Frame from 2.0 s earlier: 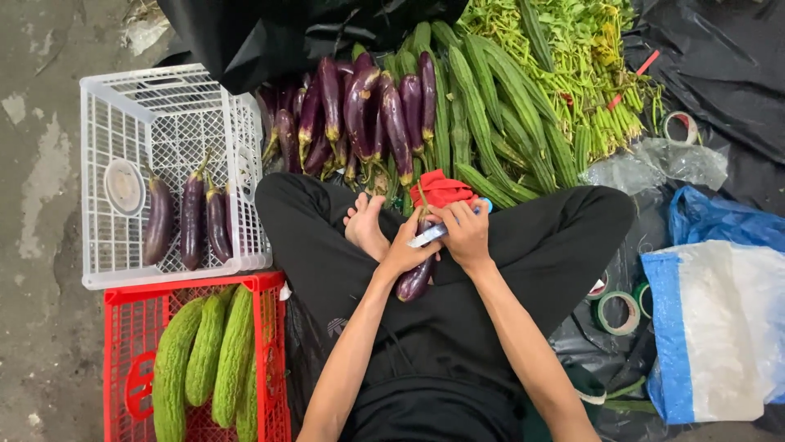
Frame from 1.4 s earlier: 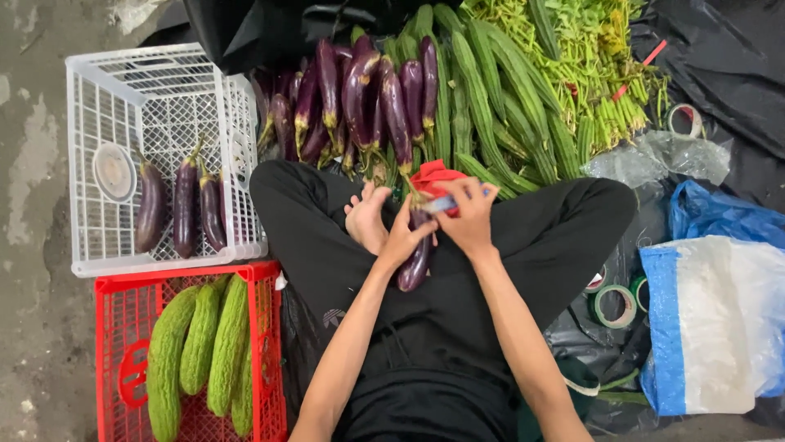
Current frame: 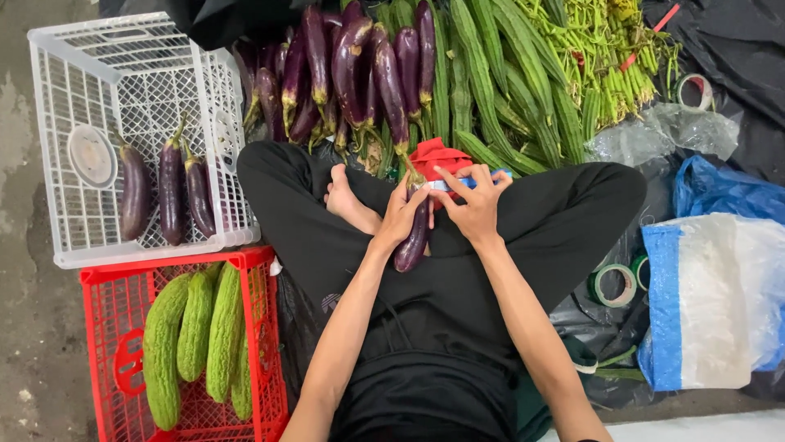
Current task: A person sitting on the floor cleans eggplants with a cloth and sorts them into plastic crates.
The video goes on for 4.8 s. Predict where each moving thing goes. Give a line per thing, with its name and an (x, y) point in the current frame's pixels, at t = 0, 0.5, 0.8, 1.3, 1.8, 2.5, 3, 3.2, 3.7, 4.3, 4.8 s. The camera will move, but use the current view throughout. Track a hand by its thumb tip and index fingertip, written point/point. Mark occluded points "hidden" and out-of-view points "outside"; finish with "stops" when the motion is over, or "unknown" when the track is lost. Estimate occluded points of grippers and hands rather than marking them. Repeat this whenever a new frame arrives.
blue-handled knife: (464, 182) (465, 185) (463, 181) (460, 182) (468, 180) (470, 184) (477, 174) (481, 178) (469, 187) stops
left hand: (428, 183)/(434, 192) (429, 187)/(434, 183) (427, 190)/(420, 164) (428, 196)/(420, 165) (429, 190)/(428, 173) (446, 195)/(435, 196) (440, 209)/(436, 200) stops
right hand: (429, 188)/(435, 169) (428, 187)/(436, 169) (430, 189)/(438, 169) (430, 190)/(436, 172) (432, 186)/(437, 169) (436, 182)/(442, 166) (447, 169)/(455, 156) (454, 176)/(454, 159) (442, 182)/(442, 175) (443, 182)/(444, 179) (450, 180)/(450, 176)

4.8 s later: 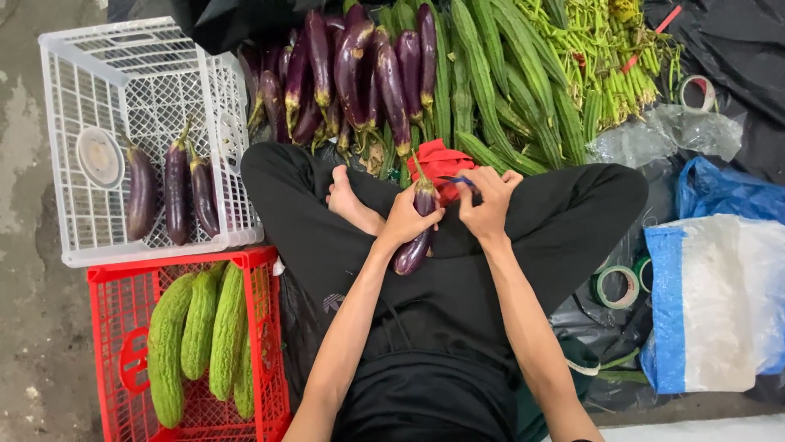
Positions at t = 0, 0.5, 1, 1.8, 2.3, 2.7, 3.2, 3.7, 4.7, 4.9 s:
purple eggplant: (418, 230) (419, 231) (419, 231) (419, 230) (417, 231) (415, 230) (415, 232) (415, 229) (402, 223) (405, 225)
blue-handled knife: (473, 184) (469, 188) (468, 185) (463, 183) (464, 181) (466, 183) (463, 195) (470, 185) (493, 174) (495, 175)
left hand: (441, 213)/(437, 200) (441, 213)/(437, 200) (439, 212)/(436, 198) (443, 206)/(436, 196) (436, 195)/(436, 198) (431, 186)/(433, 198) (438, 191)/(438, 201) (443, 208)/(438, 196) (399, 181)/(408, 170) (416, 195)/(415, 173)
right hand: (451, 181)/(451, 177) (457, 182)/(452, 177) (448, 183)/(447, 179) (433, 194)/(436, 180) (434, 191)/(439, 178) (432, 192)/(435, 177) (433, 196)/(426, 178) (448, 182)/(440, 179) (465, 164)/(478, 148) (465, 166)/(471, 162)

